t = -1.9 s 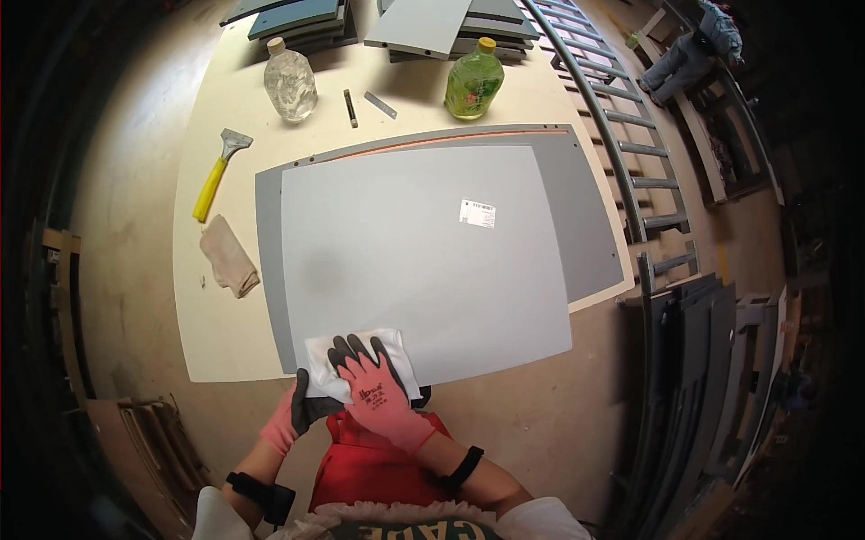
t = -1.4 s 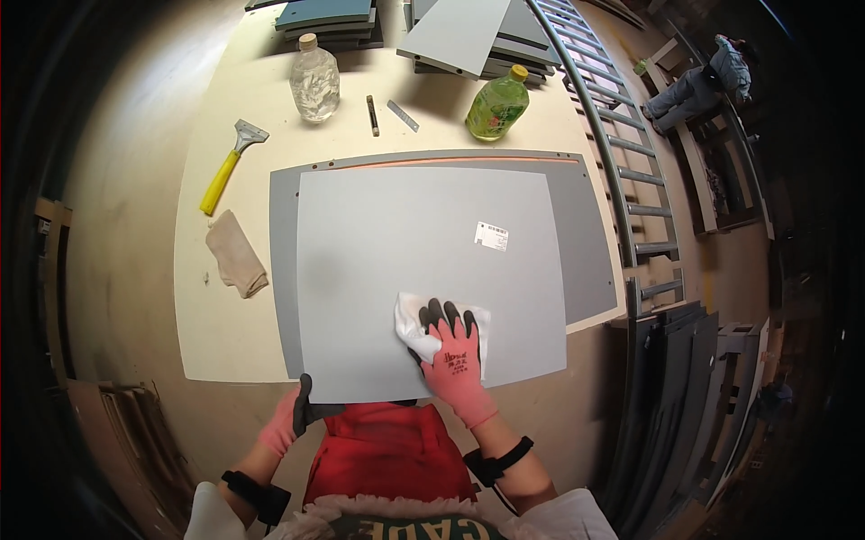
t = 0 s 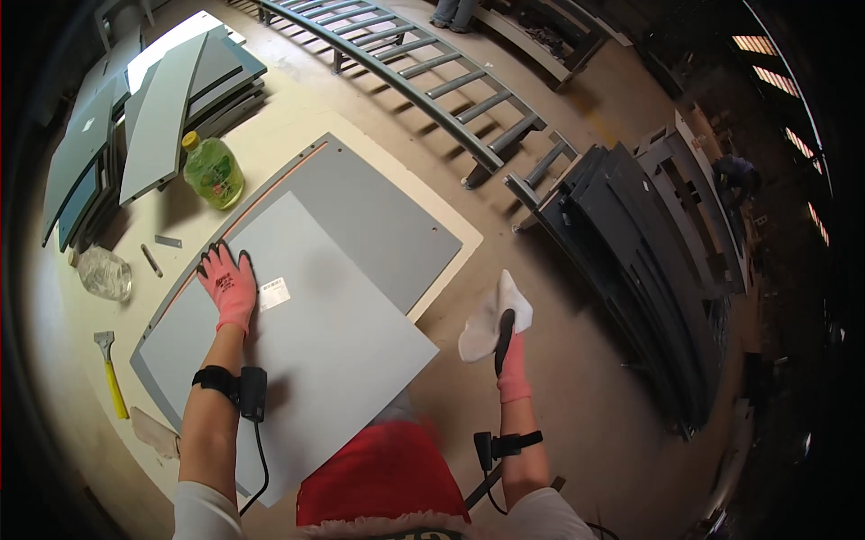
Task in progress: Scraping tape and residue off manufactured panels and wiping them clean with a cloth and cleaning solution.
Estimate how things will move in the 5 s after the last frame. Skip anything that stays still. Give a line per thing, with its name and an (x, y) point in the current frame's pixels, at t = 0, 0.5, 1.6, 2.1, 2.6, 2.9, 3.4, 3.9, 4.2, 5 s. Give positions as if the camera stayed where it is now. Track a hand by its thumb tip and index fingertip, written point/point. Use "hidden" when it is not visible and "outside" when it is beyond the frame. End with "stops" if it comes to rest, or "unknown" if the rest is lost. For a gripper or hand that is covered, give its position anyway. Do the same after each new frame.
white cloth: (492, 319) (322, 279) (406, 342) (289, 215) (296, 222) (359, 302) (417, 256) (160, 369) (256, 256) (187, 346)
left hand: (241, 258)/(219, 246) (227, 274)/(207, 260) (244, 260)/(220, 248) (249, 271)/(223, 258) (249, 268)/(223, 256) (245, 272)/(219, 261) (206, 407)/(175, 397) (225, 431)/(199, 429) (220, 439)/(194, 438) (234, 494)/(215, 493)
right hand: (502, 315)/(497, 303) (304, 310)/(306, 275) (402, 376)/(403, 344) (282, 238)/(285, 206) (290, 250)/(291, 216) (358, 334)/(355, 299) (412, 261)/(421, 236) (169, 402)/(152, 374) (258, 287)/(250, 253) (207, 373)/(185, 352)

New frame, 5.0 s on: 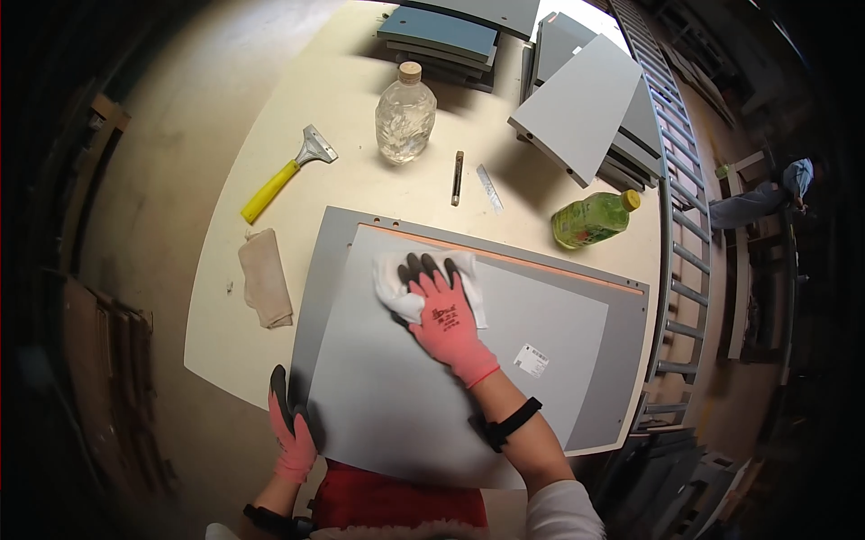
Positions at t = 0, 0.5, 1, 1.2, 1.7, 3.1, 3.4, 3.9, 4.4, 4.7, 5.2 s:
light gray door panel: (457, 364) (457, 364) (457, 364) (457, 364) (457, 364) (457, 364) (457, 364) (459, 364) (476, 416) (588, 336) (546, 243)
white cloth: (422, 283) (457, 267) (451, 359) (363, 424) (370, 422) (588, 481) (559, 376) (528, 451) (586, 490) (640, 418) (627, 397)
left hand: (298, 414)/(273, 384) (260, 447)/(239, 404) (323, 464)/(322, 443) (348, 474)/(355, 460) (350, 472)/(355, 450) (423, 471)/(444, 440) (411, 460)/(438, 440) (426, 455)/(443, 440) (421, 526)/(470, 508) (589, 453)/(660, 357) (630, 113)/(581, 98)
right hand: (409, 321)/(412, 284) (424, 296)/(437, 261) (414, 368)/(437, 341) (337, 439)/(339, 408) (347, 422)/(344, 387) (567, 472)/(584, 467) (539, 392)/(563, 365) (511, 478)/(529, 455) (606, 499)/(596, 473) (661, 437)/(652, 405) (652, 416)/(636, 383)

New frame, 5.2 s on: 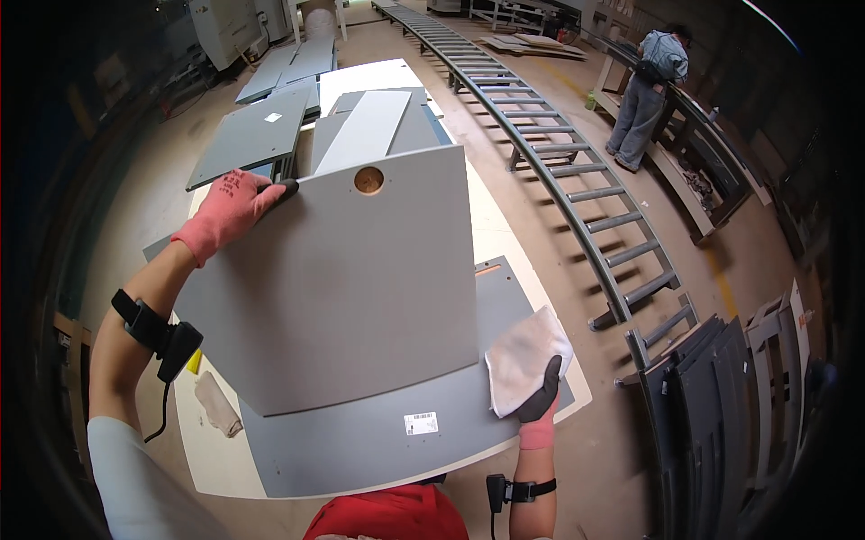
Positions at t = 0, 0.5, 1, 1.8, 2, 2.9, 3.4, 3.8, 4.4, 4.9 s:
light gray door panel: (338, 290) (365, 376) (376, 415) stops
white cloth: (524, 359) (529, 409) (550, 416) (466, 390) (513, 403) (581, 467) (518, 437) (454, 446) (465, 424) (477, 361)
beige rag: (218, 404) (218, 404) (218, 404) (208, 390) (289, 334) (408, 497) (392, 411) (246, 332) (220, 377) (220, 377)
left hand: (283, 188)/(267, 200) (328, 278)/(315, 289) (348, 337)/(342, 328) (227, 410)/(209, 398) (309, 369)/(289, 347) (378, 504)/(401, 497) (351, 432)/(356, 415) (250, 352)/(243, 335) (402, 361)/(392, 329) (407, 357)/(397, 325)
right hand: (561, 358)/(532, 342) (556, 413)/(531, 394) (535, 426)/(537, 398) (462, 373)/(455, 368) (546, 389)/(517, 386) (607, 474)/(584, 452) (531, 437)/(511, 426) (482, 439)/(456, 425) (462, 451)/(486, 417) (462, 380)/(482, 352)

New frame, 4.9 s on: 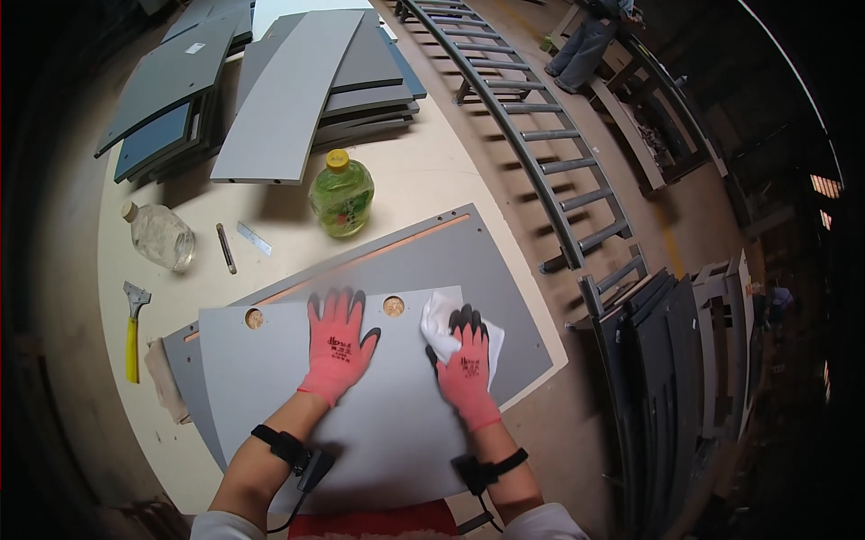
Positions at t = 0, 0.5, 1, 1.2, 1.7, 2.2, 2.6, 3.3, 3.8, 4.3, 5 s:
white cloth: (454, 329) (436, 322) (439, 254) (416, 234) (446, 261) (442, 246) (442, 239) (528, 321) hidden hidden hidden
green bottle with yellow cap: (341, 194) (341, 194) (341, 194) (345, 195) (379, 216) (375, 217) (370, 197) stops
left hand: (376, 334)/(361, 295) (376, 334)/(360, 299) (350, 235)/(314, 202) (348, 218)/(329, 187) (377, 236)/(393, 213) (371, 233)/(384, 208) (379, 211)/(356, 185) unknown
right hand: (438, 351)/(460, 318) (422, 348)/(438, 312) (480, 243)/(446, 236) (451, 219)/(420, 219) (492, 237)/(442, 213) (475, 220)/(431, 206) (492, 212)/(469, 205) (564, 321)/(549, 318) (567, 418)/(529, 405) (474, 453)/(492, 438) (472, 466)/(490, 452)

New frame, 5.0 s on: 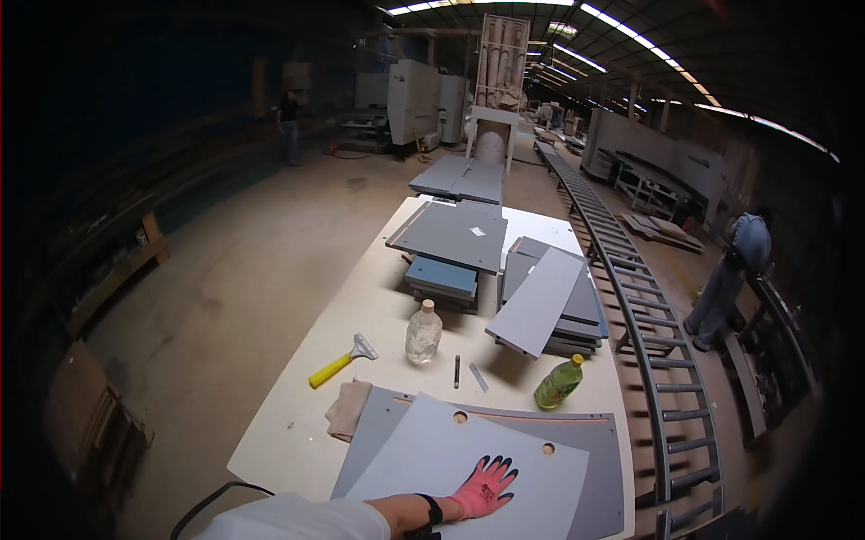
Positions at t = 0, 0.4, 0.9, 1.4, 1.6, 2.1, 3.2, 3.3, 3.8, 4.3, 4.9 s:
white cloth: hidden outside outside (586, 453) (566, 468) (490, 435) (431, 399) (415, 419) (396, 446) (422, 409) (395, 451)
left hand: (510, 494)/(514, 472) (506, 485)/(510, 461) (503, 491)/(509, 467) (507, 500)/(511, 477) (503, 497)/(504, 476) (370, 524)/(357, 500) (383, 523)/(370, 503) (381, 523)/(367, 502) (377, 523)/(363, 502) (374, 524)/(357, 504) outside
right hand: outside outside outside (567, 462)/(588, 449) (546, 474)/(569, 459) (469, 444)/(489, 426) (411, 415)/(422, 396) (400, 436)/(408, 413) (383, 464)/(389, 438) (404, 432)/(411, 408) (396, 480)/(394, 456)

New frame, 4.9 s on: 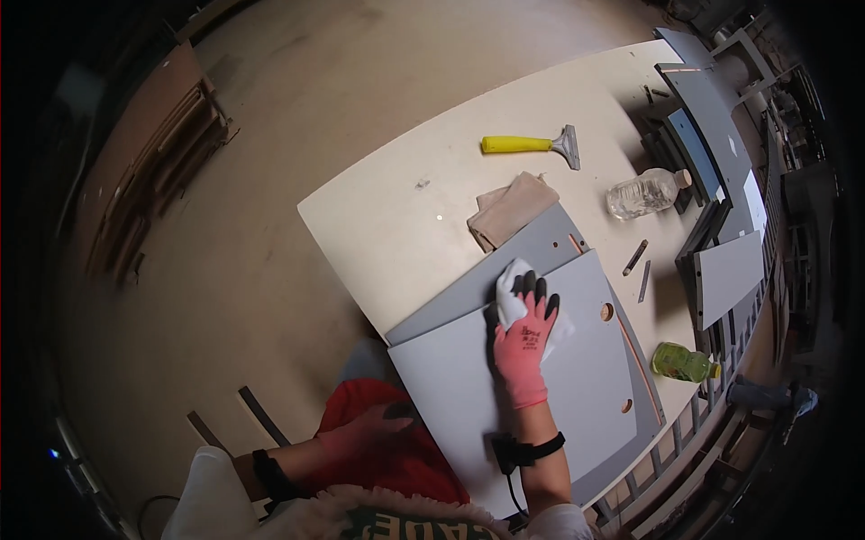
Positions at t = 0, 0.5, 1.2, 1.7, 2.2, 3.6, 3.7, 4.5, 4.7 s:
light gray door panel: (527, 385) (530, 387) (531, 382) (535, 388) (533, 389) (534, 395) (535, 395) (551, 398) (551, 398)
white cloth: (522, 297) (476, 313) (391, 363) (516, 504) (390, 361) (476, 302) (447, 305) (444, 342) (498, 388)
left hand: (406, 419)/(414, 409) (415, 410)/(419, 397) (378, 371)/(394, 349) (395, 339)/(398, 354) (375, 298)/(396, 318) (376, 349)/(383, 348) (376, 350)/(383, 350) (379, 352)/(380, 351) (375, 343)/(375, 341)
right hand: (495, 331)/(516, 302) (464, 350)/(472, 315) (371, 385)/(384, 353) (486, 499)/(512, 501) (353, 374)/(383, 352) (457, 315)/(485, 297) (411, 312)/(437, 286) (420, 353)/(444, 328) (467, 389)/(497, 377)

